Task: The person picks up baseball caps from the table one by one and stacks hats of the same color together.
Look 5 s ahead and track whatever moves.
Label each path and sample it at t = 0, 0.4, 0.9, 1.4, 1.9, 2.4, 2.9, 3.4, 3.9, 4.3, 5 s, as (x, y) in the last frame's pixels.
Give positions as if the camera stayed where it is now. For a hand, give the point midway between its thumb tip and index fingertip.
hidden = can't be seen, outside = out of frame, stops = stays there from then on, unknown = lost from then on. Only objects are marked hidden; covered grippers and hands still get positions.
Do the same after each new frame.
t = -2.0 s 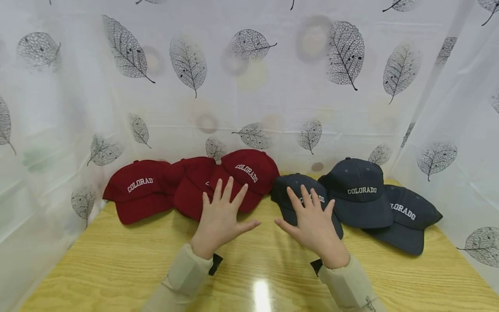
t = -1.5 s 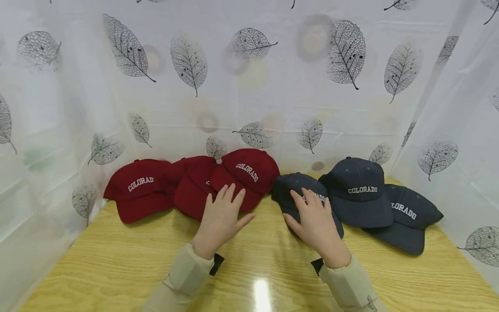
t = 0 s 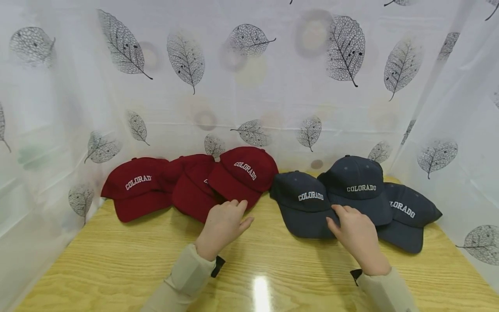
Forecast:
navy Colorado baseball cap: (357, 187) (357, 187) (357, 187) (357, 187) (357, 187) (357, 187) (356, 185) (355, 180) (358, 175) (355, 171) (333, 167)
left hand: (246, 217) (248, 217) (248, 218) (248, 219) (248, 221) (249, 221) (250, 220) (250, 221) (251, 221) (252, 221) (253, 206)
right hand: (330, 214) (346, 211) (353, 211) (356, 217) (360, 219) (363, 216) (362, 213) (367, 202) (379, 196) (378, 192) (363, 193)

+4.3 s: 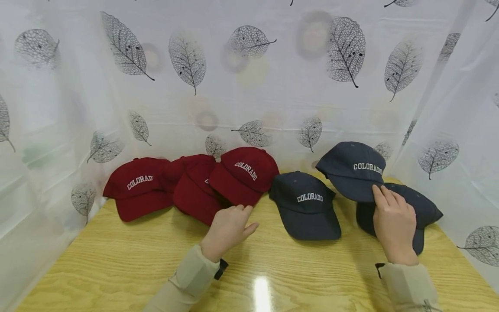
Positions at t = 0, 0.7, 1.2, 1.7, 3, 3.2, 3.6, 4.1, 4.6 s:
navy Colorado baseball cap: (355, 171) (333, 167) (303, 176) (288, 188) (276, 196) (276, 199) (281, 216) (292, 232) (294, 240)
left hand: (252, 221) (254, 206) (248, 192) (249, 190) (252, 201) (248, 199) (250, 199) (260, 207) (264, 212)
right hand: (378, 193) (363, 193) (339, 201) (322, 210) (298, 231) (302, 230) (328, 203) (336, 199) (334, 209)

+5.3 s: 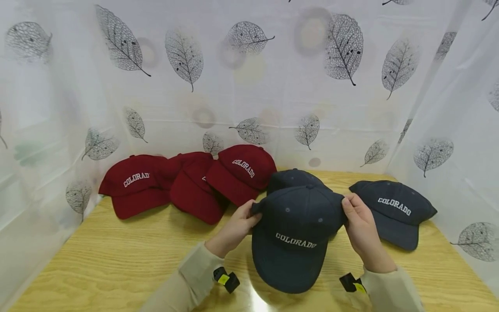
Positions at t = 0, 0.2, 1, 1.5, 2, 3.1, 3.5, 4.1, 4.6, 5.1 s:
navy Colorado baseball cap: (295, 236) (293, 238) (288, 253) (284, 252) (281, 250) (280, 250) (281, 251) (281, 252) (283, 257) (284, 252)
navy Colorado baseball cap: (297, 179) (297, 179) (297, 179) (297, 179) (297, 179) (297, 179) (297, 179) (301, 192) (304, 194) (318, 185)
right hand: (342, 202) (333, 203) (319, 211) (317, 218) (319, 213) (327, 214) (324, 225) (319, 229) (328, 211) (343, 202)

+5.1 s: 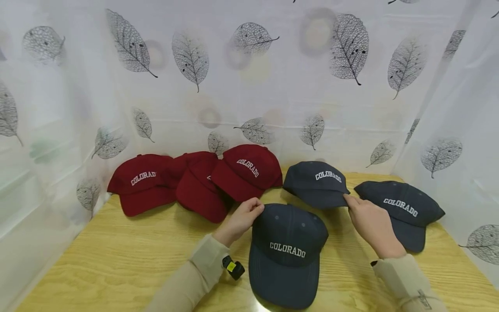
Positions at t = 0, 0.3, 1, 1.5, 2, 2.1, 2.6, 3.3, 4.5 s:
navy Colorado baseball cap: (287, 250) (296, 239) (301, 229) stops
navy Colorado baseball cap: (318, 184) (323, 178) (330, 170) (317, 167) (287, 167) (285, 167) (283, 169) (275, 170) (300, 202)
left hand: (264, 209) (271, 200) (275, 193) (267, 178) (242, 163) (243, 164) (253, 171) (246, 172) (264, 182)
right hand: (347, 202) (354, 198) (363, 194) (352, 191) (328, 192) (324, 192) (319, 195) (310, 199) (354, 178)

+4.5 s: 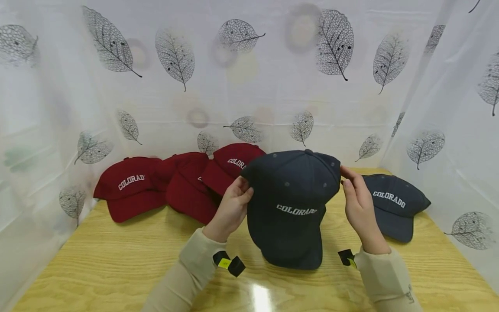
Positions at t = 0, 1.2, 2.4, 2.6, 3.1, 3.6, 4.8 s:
navy Colorado baseball cap: (291, 199) (293, 209) (293, 214) (293, 212) (293, 200) (295, 202) (293, 216)
left hand: (255, 181) (256, 182) (261, 187) (259, 186) (252, 181) (263, 193) (269, 216)
right hand: (343, 174) (355, 187) (346, 194) (346, 189) (336, 181) (328, 184) (321, 200)

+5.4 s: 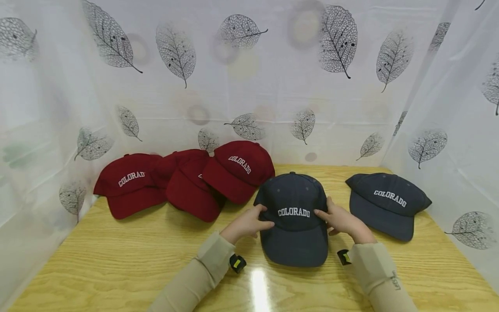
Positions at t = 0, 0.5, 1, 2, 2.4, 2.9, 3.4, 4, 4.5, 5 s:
left hand: (270, 217) (270, 223) (269, 192) (274, 182) (271, 181) (262, 197) (261, 224) (265, 215) stops
right hand: (320, 204) (319, 212) (321, 216) (317, 219) stops

